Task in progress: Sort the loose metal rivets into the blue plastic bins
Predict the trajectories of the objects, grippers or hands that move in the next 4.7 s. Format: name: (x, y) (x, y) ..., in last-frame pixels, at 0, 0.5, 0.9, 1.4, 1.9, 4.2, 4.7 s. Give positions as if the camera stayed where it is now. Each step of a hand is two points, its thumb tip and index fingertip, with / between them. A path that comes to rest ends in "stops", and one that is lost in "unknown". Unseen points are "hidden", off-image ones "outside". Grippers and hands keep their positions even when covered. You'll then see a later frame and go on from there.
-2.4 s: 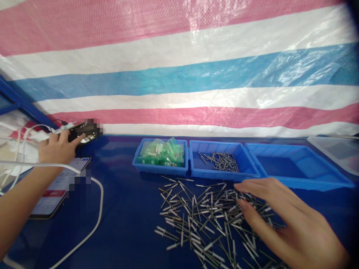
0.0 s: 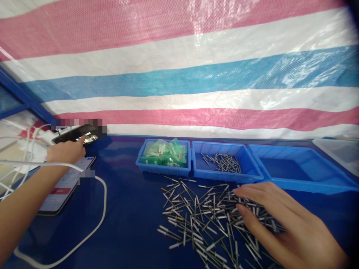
left hand: (84, 146)/(86, 136) (84, 146)/(87, 135) (85, 146)/(89, 136) (90, 145)/(88, 138) (91, 145)/(88, 138) (72, 143)/(83, 135) unknown
right hand: (244, 212)/(235, 197) (243, 211)/(235, 196) (241, 213)/(234, 197) (241, 213)/(232, 197) (240, 215)/(233, 199) (253, 214)/(242, 210) (258, 218)/(247, 213)

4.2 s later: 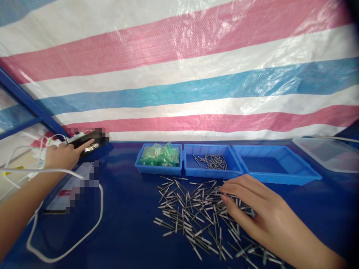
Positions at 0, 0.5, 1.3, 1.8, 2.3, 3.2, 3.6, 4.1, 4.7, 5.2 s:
pile of loose metal rivets: (201, 214) (201, 214) (201, 214) (201, 214) (201, 214) (201, 214) (201, 214) (212, 212) (211, 212) (218, 211)
right hand: (227, 199)/(219, 196) (230, 201)/(222, 198) (230, 201)/(223, 201) (226, 202)/(219, 202) (223, 201)/(218, 203) (227, 199)/(222, 200) (244, 197)/(237, 186) outside/(232, 197) (234, 217)/(226, 202) (249, 206)/(237, 199)

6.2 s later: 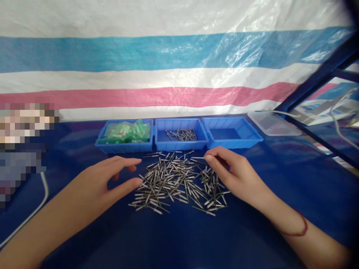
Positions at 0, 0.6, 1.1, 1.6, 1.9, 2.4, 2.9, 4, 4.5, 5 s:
metal rivet: (199, 158) (178, 163) (178, 159) (250, 113) hidden hidden hidden (247, 137) (247, 137) hidden
metal rivet: hidden hidden hidden hidden hidden hidden (167, 158) (176, 161) (178, 155) (198, 147)
left hand: (141, 182)/(143, 161) (178, 164)/(177, 161) (174, 163)/(175, 159) (164, 168)/(167, 162) (152, 164)/(158, 161) (162, 170)/(163, 172) (163, 160)/(169, 156) (175, 165)/(176, 161) (172, 163)/(171, 160) (149, 151)/(153, 140)
right hand: (206, 159)/(204, 163) (179, 164)/(177, 170) (183, 163)/(182, 163) (250, 115)/(247, 113) (231, 124)/(230, 116) (196, 153)/(192, 136) (179, 170)/(176, 155) (174, 172)/(169, 172) (191, 153)/(188, 155) (203, 146)/(204, 129)

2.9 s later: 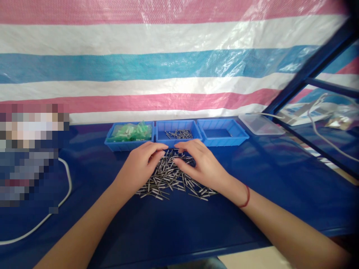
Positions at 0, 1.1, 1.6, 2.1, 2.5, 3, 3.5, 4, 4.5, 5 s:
metal rivet: (167, 152) (174, 154) (175, 150) (191, 143) (204, 137) (220, 130) stops
metal rivet: hidden hidden hidden hidden hidden hidden hidden (173, 154) (174, 154) (187, 138)
left hand: (163, 154)/(168, 150) (173, 156)/(174, 153) (170, 155)/(170, 154) (151, 147)/(154, 138) (153, 154)/(152, 150) (158, 177)/(161, 170) (159, 158)/(163, 159) (171, 159)/(172, 155) (170, 156)/(172, 155) (166, 158)/(168, 151)
right hand: (177, 161)/(174, 149) (172, 162)/(168, 163) (185, 146)/(184, 149) (197, 143)/(198, 129) (196, 144)/(194, 131) (176, 175)/(177, 171) (177, 166)/(174, 163) (171, 165)/(170, 167) (174, 161)/(172, 161) (196, 137)/(194, 140)

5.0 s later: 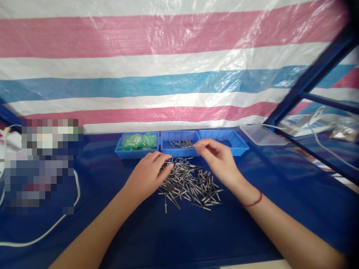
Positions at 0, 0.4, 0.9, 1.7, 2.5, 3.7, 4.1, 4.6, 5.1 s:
pile of loose metal rivets: (186, 184) (186, 184) (184, 180) (175, 173) (179, 182) stops
metal rivet: (191, 148) (199, 147) (210, 145) stops
metal rivet: hidden hidden hidden (190, 165) (178, 166) (182, 163) (208, 136) (211, 139) (214, 142)
metal rivet: hidden hidden (186, 213) (186, 213) (186, 213) (186, 213) (186, 213) (192, 211) (179, 173)
left hand: (171, 166)/(173, 160) (173, 217)/(176, 169) (190, 205)/(184, 169) (210, 243)/(210, 216) (175, 165)/(178, 166) (178, 166)/(180, 166) (181, 174)/(182, 172) (194, 216)/(186, 210) (179, 176)/(179, 177)
right hand: (198, 147)/(197, 150) (208, 151)/(208, 148) (204, 190)/(194, 175) (191, 166)/(186, 167) (178, 174)/(174, 173) (185, 164)/(184, 165) (212, 141)/(211, 143) (203, 151)/(201, 151) (181, 173)/(183, 183)

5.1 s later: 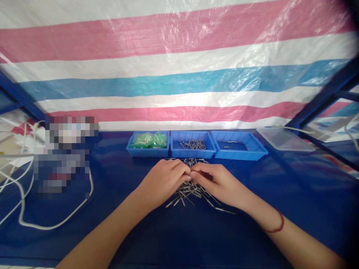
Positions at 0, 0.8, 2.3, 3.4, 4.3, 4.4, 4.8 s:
metal rivet: (190, 174) (190, 166) (235, 145) stops
metal rivet: (225, 210) (225, 210) (218, 198) (198, 186) (196, 172) stops
left hand: (189, 177)/(189, 178) (188, 166)/(190, 167) (202, 199)/(205, 181) (197, 188)/(198, 188) (195, 175)/(196, 173) (195, 174)/(195, 173) (191, 170)/(192, 171)
right hand: (192, 174)/(193, 184) (192, 172)/(189, 175) (227, 197)/(226, 200) (205, 198)/(205, 199) (197, 176)/(196, 180) (196, 177)/(195, 180) (194, 176)/(190, 175)

